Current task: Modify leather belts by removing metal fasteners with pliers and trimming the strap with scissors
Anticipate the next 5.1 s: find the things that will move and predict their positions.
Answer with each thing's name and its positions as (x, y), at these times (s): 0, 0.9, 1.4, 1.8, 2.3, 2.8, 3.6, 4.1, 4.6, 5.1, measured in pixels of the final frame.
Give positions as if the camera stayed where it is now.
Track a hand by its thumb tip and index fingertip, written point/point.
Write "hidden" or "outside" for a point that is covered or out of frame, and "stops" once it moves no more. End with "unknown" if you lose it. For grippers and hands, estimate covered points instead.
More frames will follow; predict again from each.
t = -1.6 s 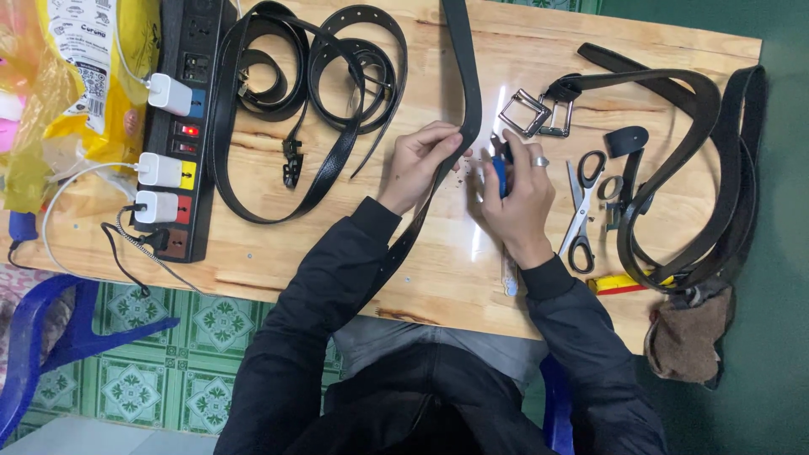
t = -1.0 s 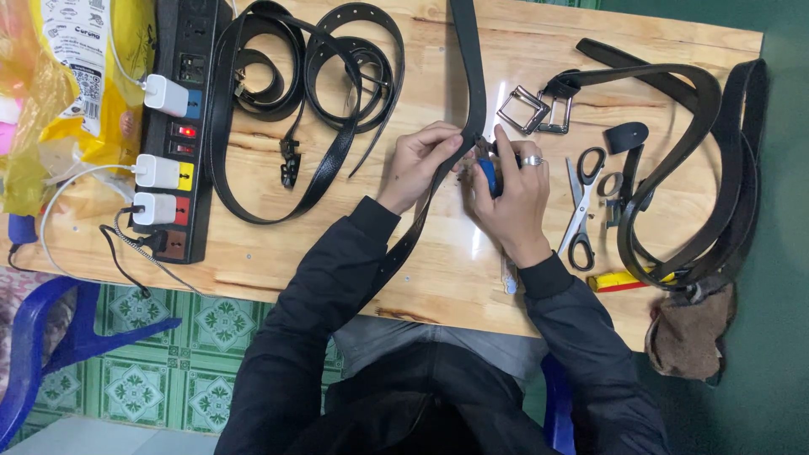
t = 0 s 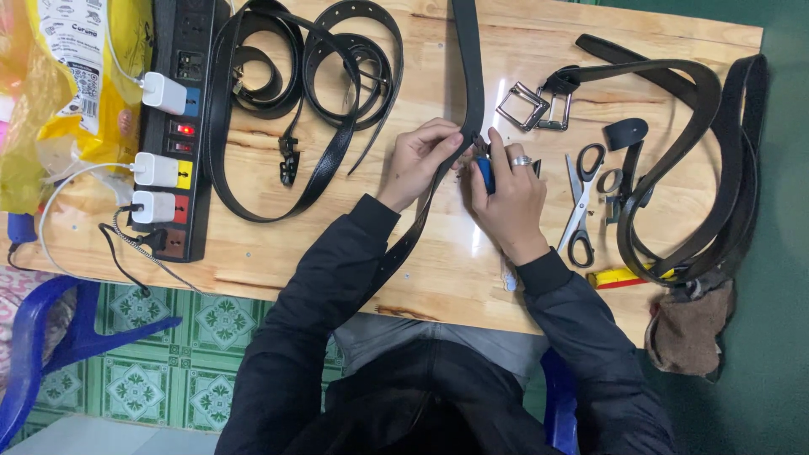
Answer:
black leather belt strap with red lettering: (464, 143) (465, 143) (464, 143) (464, 143) (465, 143) (464, 144) (467, 145) (465, 143) (457, 145) (432, 144)
blue-handled cutting pliers: (487, 167) (486, 168) (485, 168) (486, 169) (486, 169) (496, 164) (487, 169) (485, 170) (488, 167) (475, 179)
left hand: (463, 136)/(471, 137) (464, 139)/(470, 132) (463, 137)/(469, 131) (465, 139)/(472, 132) (465, 141)/(469, 130) (467, 141)/(472, 130) (466, 142)/(471, 133) (462, 138)/(468, 132) (458, 137)/(466, 128) (438, 137)/(440, 140)
right hand: (474, 162)/(491, 130) (473, 164)/(487, 131) (472, 164)/(489, 131) (473, 163)/(491, 130) (471, 165)/(487, 133) (478, 160)/(492, 132) (475, 164)/(488, 134) (471, 165)/(485, 135) (472, 167)/(489, 137) (461, 173)/(470, 147)

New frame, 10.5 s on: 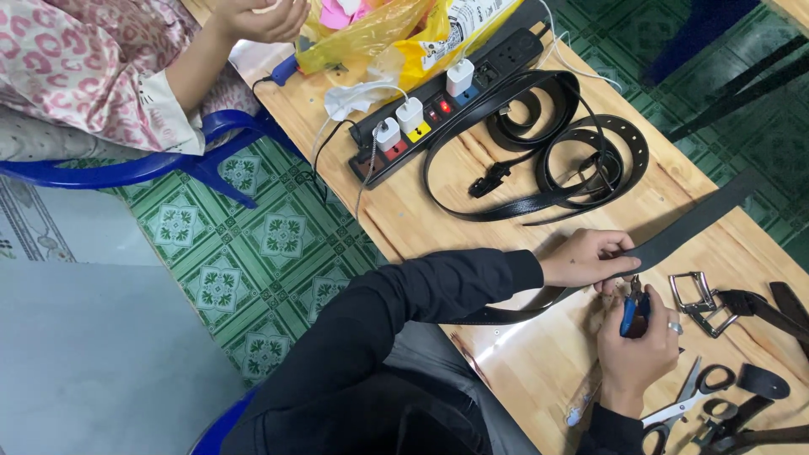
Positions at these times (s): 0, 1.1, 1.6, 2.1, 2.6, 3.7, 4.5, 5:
black leather belt strap with red lettering: (624, 264) (624, 264) (624, 264) (628, 261) (626, 265) (640, 279) (633, 268) (630, 273)
blue-handled cutting pliers: (635, 310) (633, 309) (633, 309) (636, 310) (648, 312) (649, 309) (664, 316) (660, 315)
left hand: (638, 263)/(630, 267) (637, 262)/(629, 266) (636, 262)/(627, 267) (638, 262)/(630, 264) (641, 261)/(640, 257) (634, 282)/(653, 281) (650, 266)/(645, 269) (643, 272)/(641, 275)
right hand: (624, 298)/(650, 288) (623, 297)/(649, 288) (624, 297)/(648, 287) (625, 298)/(654, 288) (637, 297)/(673, 290) (642, 301)/(677, 290) (654, 302)/(688, 292) (651, 302)/(684, 292)

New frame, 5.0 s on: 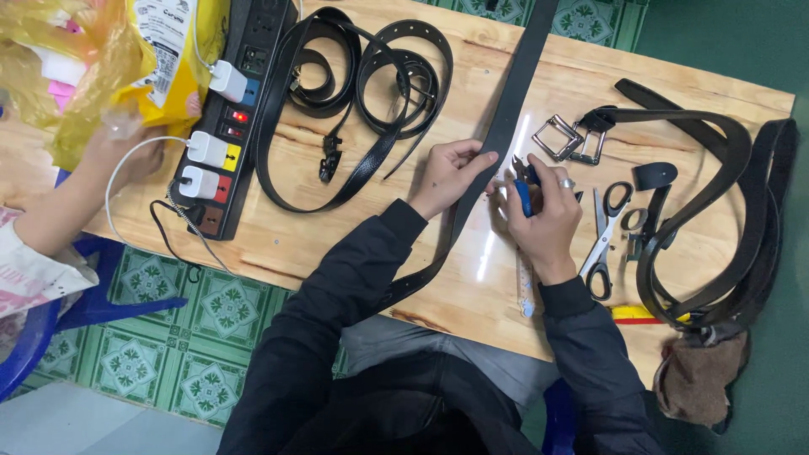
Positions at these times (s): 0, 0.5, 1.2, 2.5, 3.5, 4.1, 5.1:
black leather belt strap with red lettering: (487, 164) (486, 165) (493, 164) (481, 160) (480, 162) (478, 162) (498, 152)
black-handled scissors: (603, 240) (603, 240) (603, 240) (603, 240) (595, 236) (609, 218) (570, 179)
left hand: (496, 157)/(496, 161) (493, 157)/(496, 163) (500, 163)/(507, 155) (493, 149)/(495, 149) (488, 149)/(489, 148) (481, 148)/(487, 147) (489, 147)/(502, 138)
right hand: (510, 183)/(529, 156) (510, 182)/(528, 155) (518, 180)/(535, 154) (507, 189)/(529, 163) (589, 254)/(607, 245) (604, 241)/(612, 227) (579, 173)/(569, 171)

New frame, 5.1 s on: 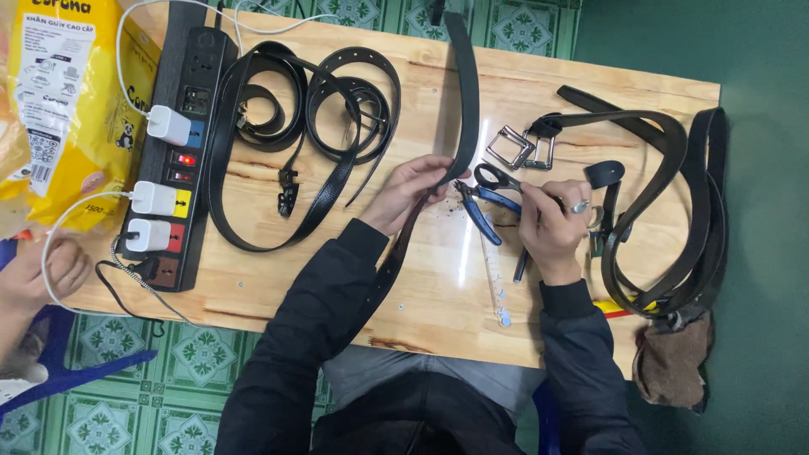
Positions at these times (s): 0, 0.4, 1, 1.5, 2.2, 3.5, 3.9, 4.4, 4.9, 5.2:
black leather belt strap with red lettering: (453, 172) (451, 179) (451, 176) (455, 179) (431, 166) (444, 170) (447, 170) (444, 163) (445, 171) (455, 176)
black-handled scissors: (526, 190) (527, 182) (532, 181) (536, 181) (535, 183) (482, 198) (482, 199) (470, 196) (474, 197) (492, 201)
left hand: (443, 168)/(455, 158) (460, 194)/(456, 156) (466, 191)/(462, 157) (453, 178)/(470, 175) (451, 180)/(430, 140) (451, 186)/(444, 164) (451, 187)/(445, 162) (445, 175)/(448, 161) (444, 183)/(447, 162) (450, 210)/(454, 166)
right hand: (532, 185)/(522, 184) (537, 181)/(530, 179) (537, 178)/(535, 176) (538, 178)/(537, 176) (536, 177)/(534, 175) (503, 200)/(494, 208) (508, 202)/(495, 208) (483, 210)/(479, 204) (494, 212)/(484, 203) (514, 199)/(496, 205)

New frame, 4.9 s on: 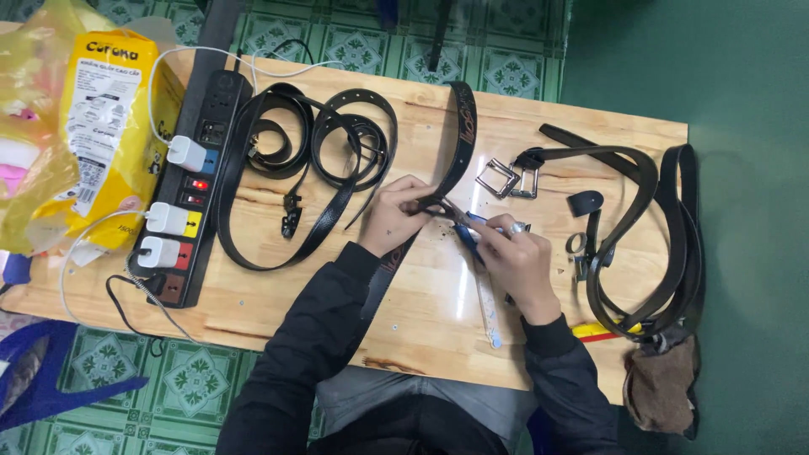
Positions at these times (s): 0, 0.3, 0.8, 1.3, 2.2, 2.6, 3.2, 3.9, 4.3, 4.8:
black leather belt strap with red lettering: (439, 195) (448, 200) (437, 196) (434, 196) (424, 203) (436, 207) (436, 210) (436, 208) (437, 211) (442, 202)
black-handled scissors: (465, 219) (481, 222) (471, 216) (479, 210) (550, 186) (529, 181) (527, 182) (532, 178) (535, 176) (565, 181)
left hand: (437, 206)/(440, 187) (444, 231)/(447, 191) (436, 217)/(441, 185) (434, 214)/(439, 176) (431, 213)/(437, 181) (439, 223)/(440, 203) (441, 226)/(443, 183) (444, 220)/(451, 200) (442, 227)/(451, 198) (444, 212)/(445, 187)
right hand: (483, 232)/(474, 224) (501, 220)/(484, 225) (491, 229)/(490, 220) (505, 229)/(509, 211) (533, 216)/(544, 226) (520, 206)/(534, 213) (517, 210)/(560, 201) (524, 212)/(570, 194) (527, 211)/(566, 197) (551, 205)/(566, 205)

